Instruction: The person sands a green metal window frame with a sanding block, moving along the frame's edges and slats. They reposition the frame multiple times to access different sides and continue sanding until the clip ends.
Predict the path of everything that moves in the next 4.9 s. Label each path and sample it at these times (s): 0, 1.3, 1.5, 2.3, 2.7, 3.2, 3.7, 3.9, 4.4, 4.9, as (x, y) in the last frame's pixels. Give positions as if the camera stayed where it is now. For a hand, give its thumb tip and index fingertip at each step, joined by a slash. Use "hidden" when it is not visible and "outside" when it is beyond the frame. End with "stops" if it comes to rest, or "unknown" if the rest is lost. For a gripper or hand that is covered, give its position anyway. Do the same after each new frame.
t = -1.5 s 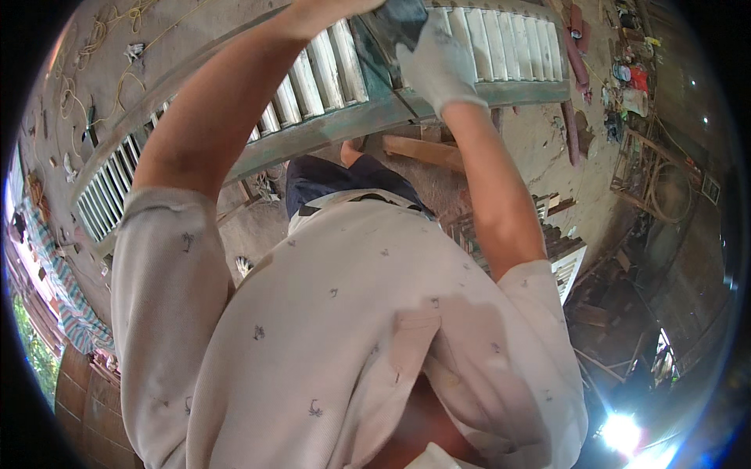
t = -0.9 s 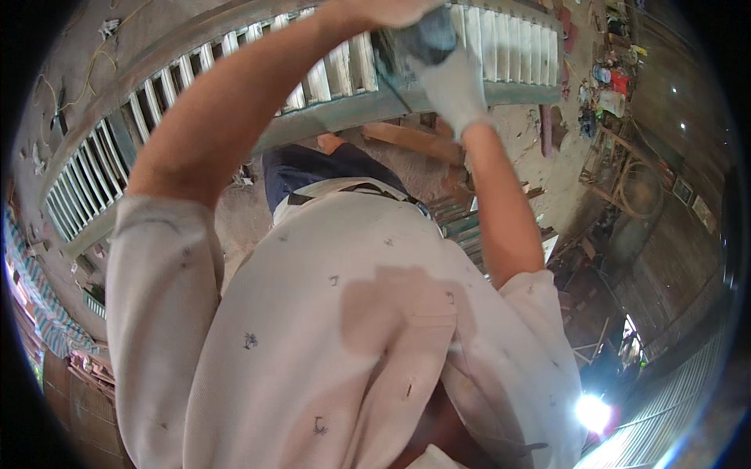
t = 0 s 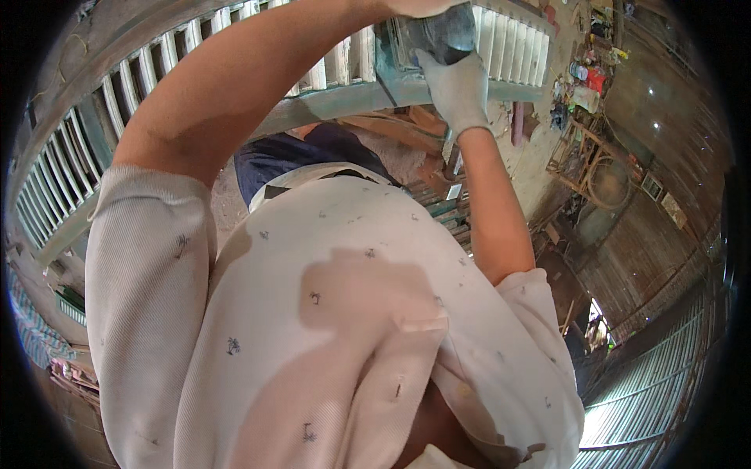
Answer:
gray electric sander: (437, 38) outside (456, 33) (468, 46) (472, 44) (433, 65) (459, 45) (461, 38) (463, 21) (435, 93)
left hand: outside outside (488, 31)/outside (490, 52)/(472, 17) (494, 51)/(479, 18) (486, 72)/(472, 34) (488, 40)/(469, 8) (487, 34)/(466, 3) (484, 25)/outside (466, 104)/(450, 63)
right hand: (418, 58)/(439, 54) (445, 35)/(453, 27) (439, 68)/(458, 45) (447, 84)/(465, 65) (450, 80)/(466, 68) (446, 108)/(463, 88) (450, 81)/(462, 60) (445, 78)/(455, 59) (438, 65)/(446, 49) (408, 139)/(423, 119)

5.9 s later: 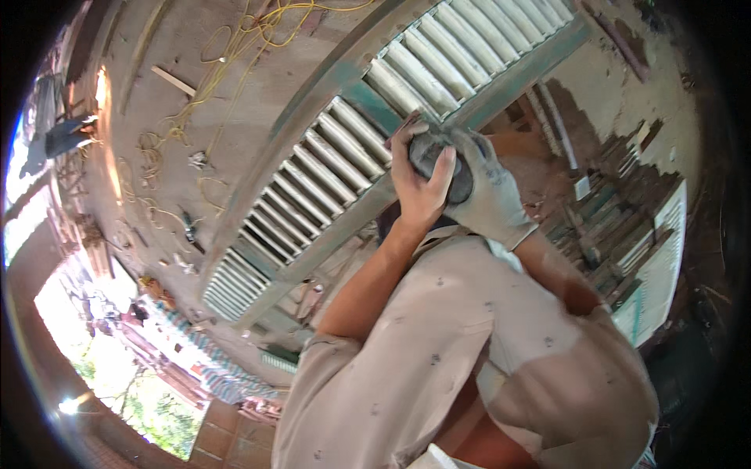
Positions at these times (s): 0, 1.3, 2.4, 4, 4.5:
gray electric sander: (437, 162) (380, 78) (382, 99) (421, 111) (413, 96)
left hand: (448, 150)/(422, 129) (458, 84)/(459, 81) (453, 100)/(459, 102) (512, 136)/(505, 127) (502, 125)/(494, 120)
right hand: (441, 192)/(457, 131) (346, 72)/(328, 27) (348, 98)/(327, 60) (407, 133)/(380, 91) (395, 116)/(371, 76)

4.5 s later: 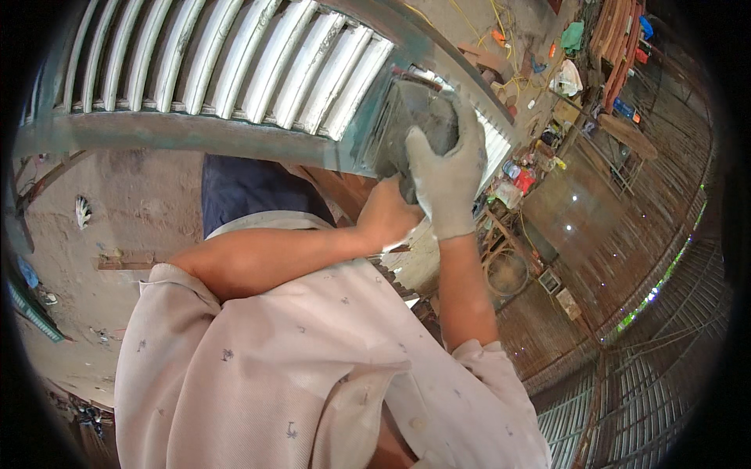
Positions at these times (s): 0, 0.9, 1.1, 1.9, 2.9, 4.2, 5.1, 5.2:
gray electric sander: (417, 127) (423, 95) (431, 75) (429, 84) (437, 74) (387, 156) (466, 153) (457, 161)
left hand: (426, 207)/(411, 191) (445, 174)/(435, 160) (460, 156)/(450, 142) (453, 160)/(445, 148) (459, 148)/(450, 138) (398, 225)/(395, 213) (347, 207)/(363, 173) (314, 173)/(348, 132)
right hand: (418, 133)/(451, 97) (429, 91)/(460, 56) (439, 71)/(467, 36) (441, 76)/(472, 45) (443, 59)/(477, 34) (394, 170)/(427, 131) (478, 151)/(511, 146) (475, 160)/(503, 159)

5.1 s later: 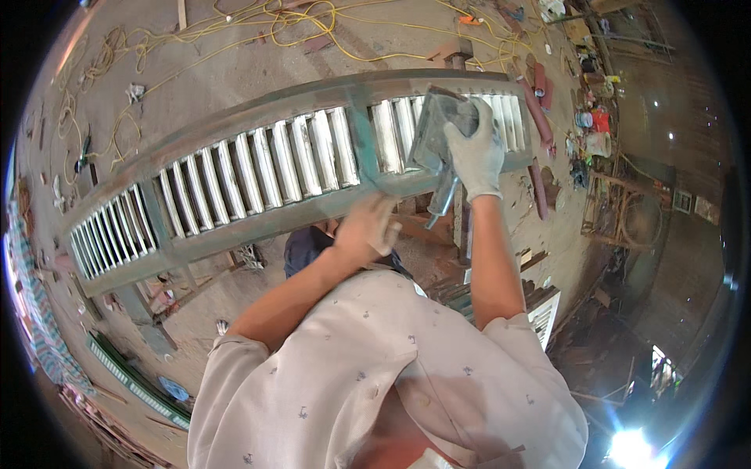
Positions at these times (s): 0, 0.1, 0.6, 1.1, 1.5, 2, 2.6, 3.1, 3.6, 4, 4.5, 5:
gray electric sander: (444, 131) (452, 142) (458, 162) (405, 205) (465, 196) (476, 208) (464, 157) (482, 164) (482, 179) (465, 243) (450, 254) (518, 228)
green louvered window shutter: (256, 171) (256, 171) (256, 171) (256, 171) (256, 171) (256, 171) (256, 171) (255, 175) (270, 162) (258, 173) (266, 161) (301, 176)
left hand: (396, 226)/(393, 196) (365, 216)/(367, 176) (330, 239)/(354, 206) (297, 223)/(303, 215) (306, 219)/(312, 201) (301, 229)/(315, 203) (272, 146)/(261, 124) (274, 114)/(274, 109) (289, 114)/(261, 114) (275, 117)/(259, 112) (257, 117)/(230, 101) (287, 195)/(251, 166)
right hand: (448, 123)/(473, 98) (460, 131)/(488, 112) (452, 180)/(487, 167) (422, 232)/(427, 198) (479, 228)/(482, 214) (471, 229)/(478, 218) (462, 180)/(475, 170) (475, 184)/(485, 185) (473, 197)/(476, 195) (448, 259)/(454, 257) (435, 271)/(440, 269) (503, 249)/(505, 243)

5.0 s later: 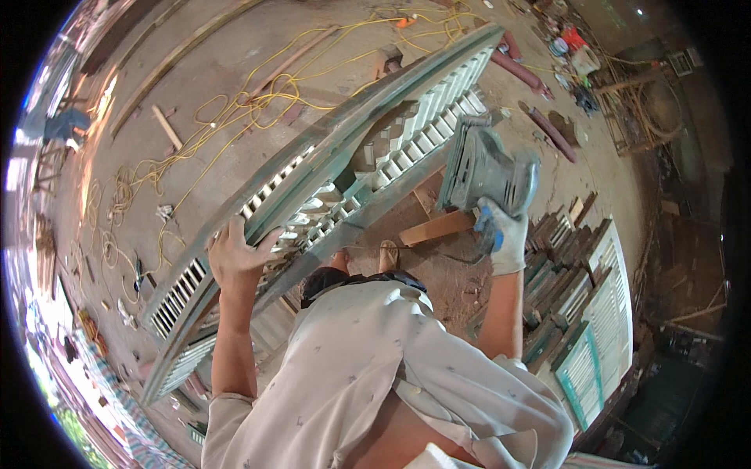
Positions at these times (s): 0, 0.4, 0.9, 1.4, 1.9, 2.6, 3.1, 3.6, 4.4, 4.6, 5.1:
gray electric sander: (490, 172) (479, 95) (332, 149) (452, 46) (484, 11) (456, 33) (445, 45) (338, 97) (223, 205) (312, 130) (496, 30)
green louvered window shutter: (287, 217) (285, 244) (273, 238) (291, 219) (297, 242) (245, 304) (205, 314) (221, 271) (251, 243) (266, 216) (283, 200)
left hand: (278, 233)/(245, 223) (276, 270)/(244, 281) (273, 263)/(239, 265) (271, 269)/(238, 277) (276, 282)/(250, 291) (182, 364)/(185, 369) (167, 339)/(170, 349) (149, 323)/(150, 324) (162, 288)/(168, 297) (205, 247)/(201, 258) (212, 243)/(205, 258)
right hand: (486, 198)/(488, 193) (490, 109)/(490, 100) (357, 194)/(376, 147) (464, 67)/(486, 64) (483, 16)/(479, 12) (471, 33)/(472, 28) (462, 33)/(464, 31) (359, 117)/(352, 80) (257, 234)/(270, 183) (340, 164)/(372, 121) (502, 44)/(515, 41)

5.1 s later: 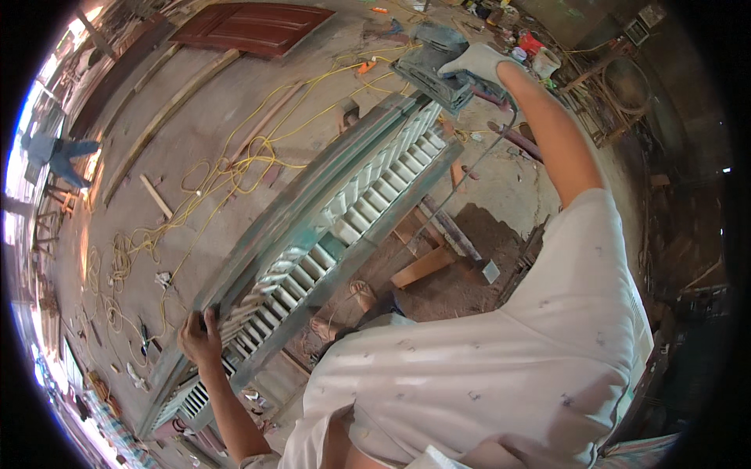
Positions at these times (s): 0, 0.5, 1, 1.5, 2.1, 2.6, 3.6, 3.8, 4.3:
gray electric sander: (437, 66) (439, 61) (319, 154) (196, 294) (160, 356) (141, 397) (136, 439) (140, 406) (264, 324)
green louvered window shutter: (268, 264) (272, 273) (251, 298) (233, 320) (226, 331) (211, 323) (210, 320) (219, 321) (209, 339)
left hand: (207, 309)/(203, 322) (214, 311)/(208, 324) (172, 355)/(175, 358) (150, 401)/(155, 403) (143, 411)/(145, 408) (155, 415)/(155, 407) (156, 421)/(156, 415) (152, 415)/(154, 410) (151, 436)/(147, 434)
right hand: (443, 79)/(458, 71) (444, 64)/(442, 49) (346, 170)/(338, 127) (210, 319)/(209, 267) (170, 367)/(139, 327) (148, 403)/(120, 380) (143, 444)/(123, 430) (150, 413)/(121, 390) (273, 346)/(278, 317)

